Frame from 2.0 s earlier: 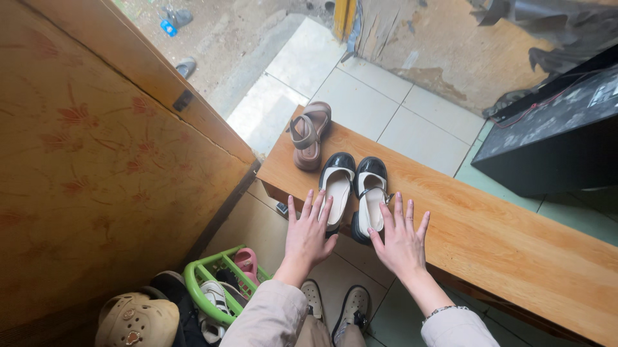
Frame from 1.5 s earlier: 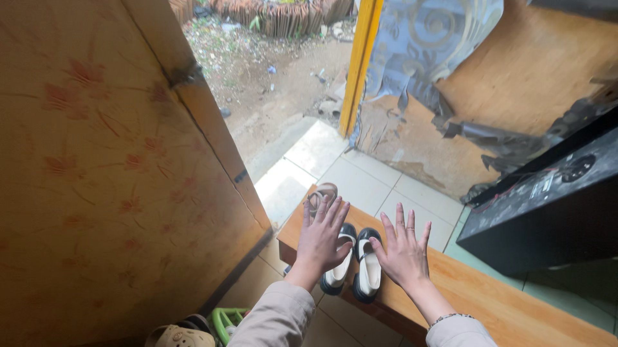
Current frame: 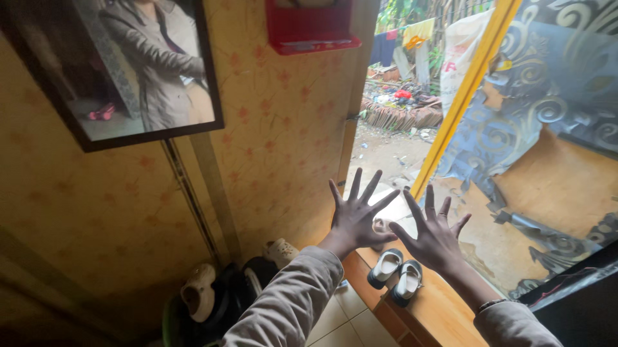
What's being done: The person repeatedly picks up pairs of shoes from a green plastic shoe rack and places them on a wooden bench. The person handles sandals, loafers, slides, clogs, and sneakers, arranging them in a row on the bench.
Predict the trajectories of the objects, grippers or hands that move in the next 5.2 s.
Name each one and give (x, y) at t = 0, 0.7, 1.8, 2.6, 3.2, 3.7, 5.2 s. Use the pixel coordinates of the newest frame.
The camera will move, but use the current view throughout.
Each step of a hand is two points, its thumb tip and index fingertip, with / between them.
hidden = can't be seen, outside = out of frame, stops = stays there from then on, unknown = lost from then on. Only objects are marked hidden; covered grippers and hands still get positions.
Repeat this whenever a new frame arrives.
black slide sandal with gold emblem: hidden (258, 294) (258, 294) (254, 299) (251, 300) (259, 290) (377, 245)
beige clog with silver charms: (199, 291) (199, 291) (199, 291) (203, 277) (193, 278) (198, 286) (221, 296)
left hand: (395, 240)/(399, 191) (230, 274)/(228, 226) (222, 316)/(231, 278) (210, 308)/(227, 292) (189, 311)/(210, 295) (195, 321)/(215, 305) (344, 283)/(357, 268)
right hand: (392, 230)/(406, 193) (244, 259)/(257, 219) (237, 325)/(238, 292) (243, 317)/(232, 306) (250, 312)/(236, 303) (252, 312)/(239, 297) (376, 288)/(368, 270)

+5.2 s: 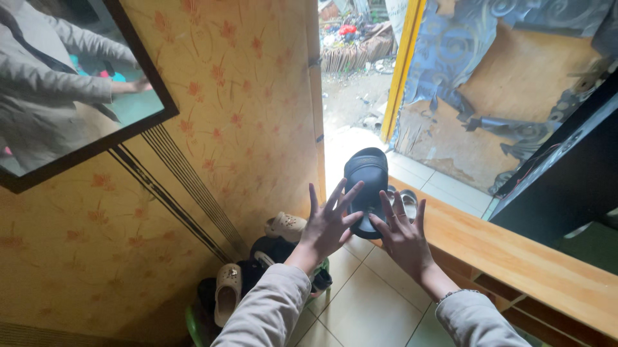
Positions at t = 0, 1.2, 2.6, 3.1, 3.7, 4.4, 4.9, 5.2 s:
black slide sandal with gold emblem: (367, 190) (446, 151) (464, 158) (450, 183) (417, 214) (416, 219) (413, 226) (415, 224)
left hand: (351, 234)/(360, 215) (433, 174)/(436, 171) (413, 162)/(415, 142) (405, 179)/(406, 160) (395, 203)/(393, 187) (392, 209)/(387, 199) stops
right hand: (384, 228)/(371, 213) (468, 181)/(460, 166) (472, 156)/(475, 154) (457, 186)/(459, 183) (421, 224)/(428, 219) (417, 231)/(424, 225) (413, 241)/(420, 234) (414, 238)/(422, 231)

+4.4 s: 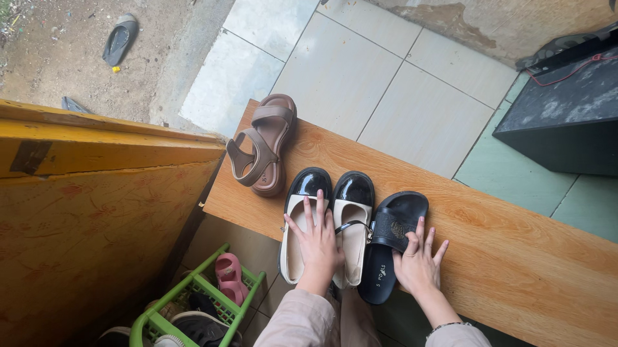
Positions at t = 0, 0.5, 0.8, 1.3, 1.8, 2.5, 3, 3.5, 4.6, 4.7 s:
black slide sandal with gold emblem: (391, 245) (386, 258) (389, 255) (399, 241) (417, 266) stops
left hand: (336, 245)/(324, 211) (328, 251)/(323, 223) (329, 251)/(325, 217) (333, 260)/(322, 227) (323, 256)/(324, 221) (332, 275)/(320, 235) outside/(275, 300) outside unknown
right hand: (394, 252)/(410, 234) (385, 272)/(400, 252) (388, 268)/(404, 248) (405, 244)/(422, 229) (402, 255)/(431, 223) (399, 265)/(427, 226) (411, 298)/(464, 252) outside unknown

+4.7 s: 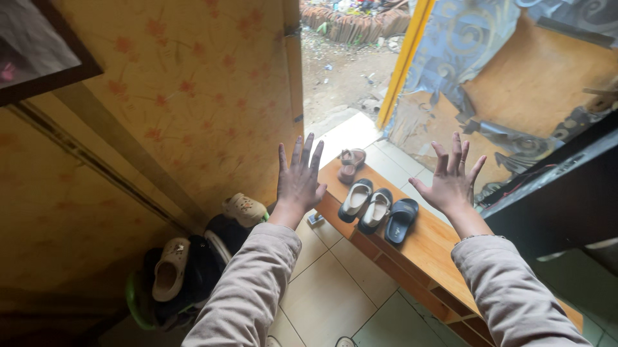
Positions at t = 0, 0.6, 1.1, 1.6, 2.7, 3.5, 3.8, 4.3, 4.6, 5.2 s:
beige clog with silver charms: (171, 269) (171, 269) (171, 269) (171, 269) (171, 276) (237, 228) (308, 235) (364, 237) (378, 233) (420, 211)
left hand: (325, 187)/(319, 140) (216, 211)/(202, 166) (163, 249)/(147, 210) (149, 290)/(132, 254) (136, 310)/(113, 280) (216, 248)/(210, 236) (292, 242)/(287, 226) (356, 237)/(346, 223) (374, 224)/(366, 214) (414, 200)/(411, 191)
right hand: (411, 181)/(436, 142) (299, 197)/(312, 159) (237, 235)/(244, 199) (218, 263)/(221, 228) (165, 276)/(175, 268) (237, 231)/(243, 224) (313, 233)/(322, 226) (375, 238)/(390, 241) (391, 230)/(402, 239) (434, 208)/(441, 214)

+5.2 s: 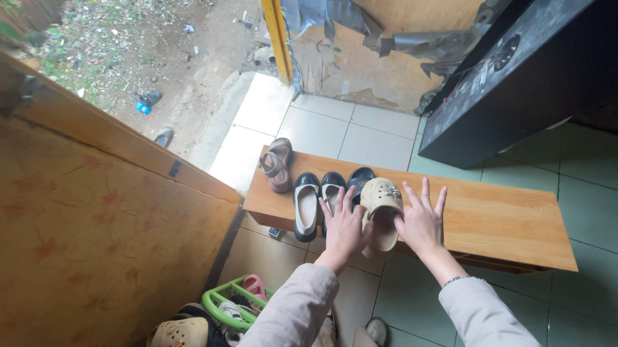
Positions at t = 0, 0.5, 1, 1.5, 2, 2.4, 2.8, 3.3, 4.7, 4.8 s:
beige clog with silver charms: (381, 212) (426, 212) (416, 217) (413, 221) (415, 229) stops
left hand: (371, 224)/(363, 211) (372, 223)/(363, 191) (385, 222)/(381, 189) (383, 225)/(378, 195) (386, 220)/(381, 188) (385, 205)/(378, 167) (370, 195)/(356, 147) (307, 212)/(268, 149) outside outside
right hand: (397, 216)/(408, 218) (438, 210)/(447, 212) (427, 219)/(434, 221) (426, 227)/(431, 226) (417, 222)/(428, 203) (403, 190)/(414, 168) (388, 170)/(396, 140) (336, 177)/(342, 122) outside outside

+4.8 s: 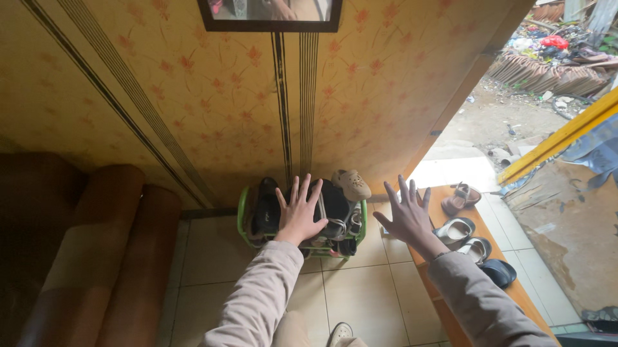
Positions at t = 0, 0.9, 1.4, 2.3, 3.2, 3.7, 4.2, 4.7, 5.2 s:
beige clog with orange charm: (351, 184) (351, 184) (351, 184) (350, 188) (321, 194) (349, 241) (410, 300) (459, 346) (505, 338)
left hand: (326, 224)/(320, 180) (300, 207)/(305, 171) (315, 203)/(320, 172) (321, 188)/(323, 161) (314, 184)/(316, 168) (349, 223)/(360, 214) (414, 281)/(416, 274) (466, 326)/(464, 321) (510, 322)/(506, 316)
right hand: (375, 216)/(387, 182) (341, 213)/(356, 186) (357, 200)/(369, 176) (354, 195)/(354, 181) (341, 198)/(334, 193) (363, 239)/(359, 230) (468, 343)/(449, 300) outside outside

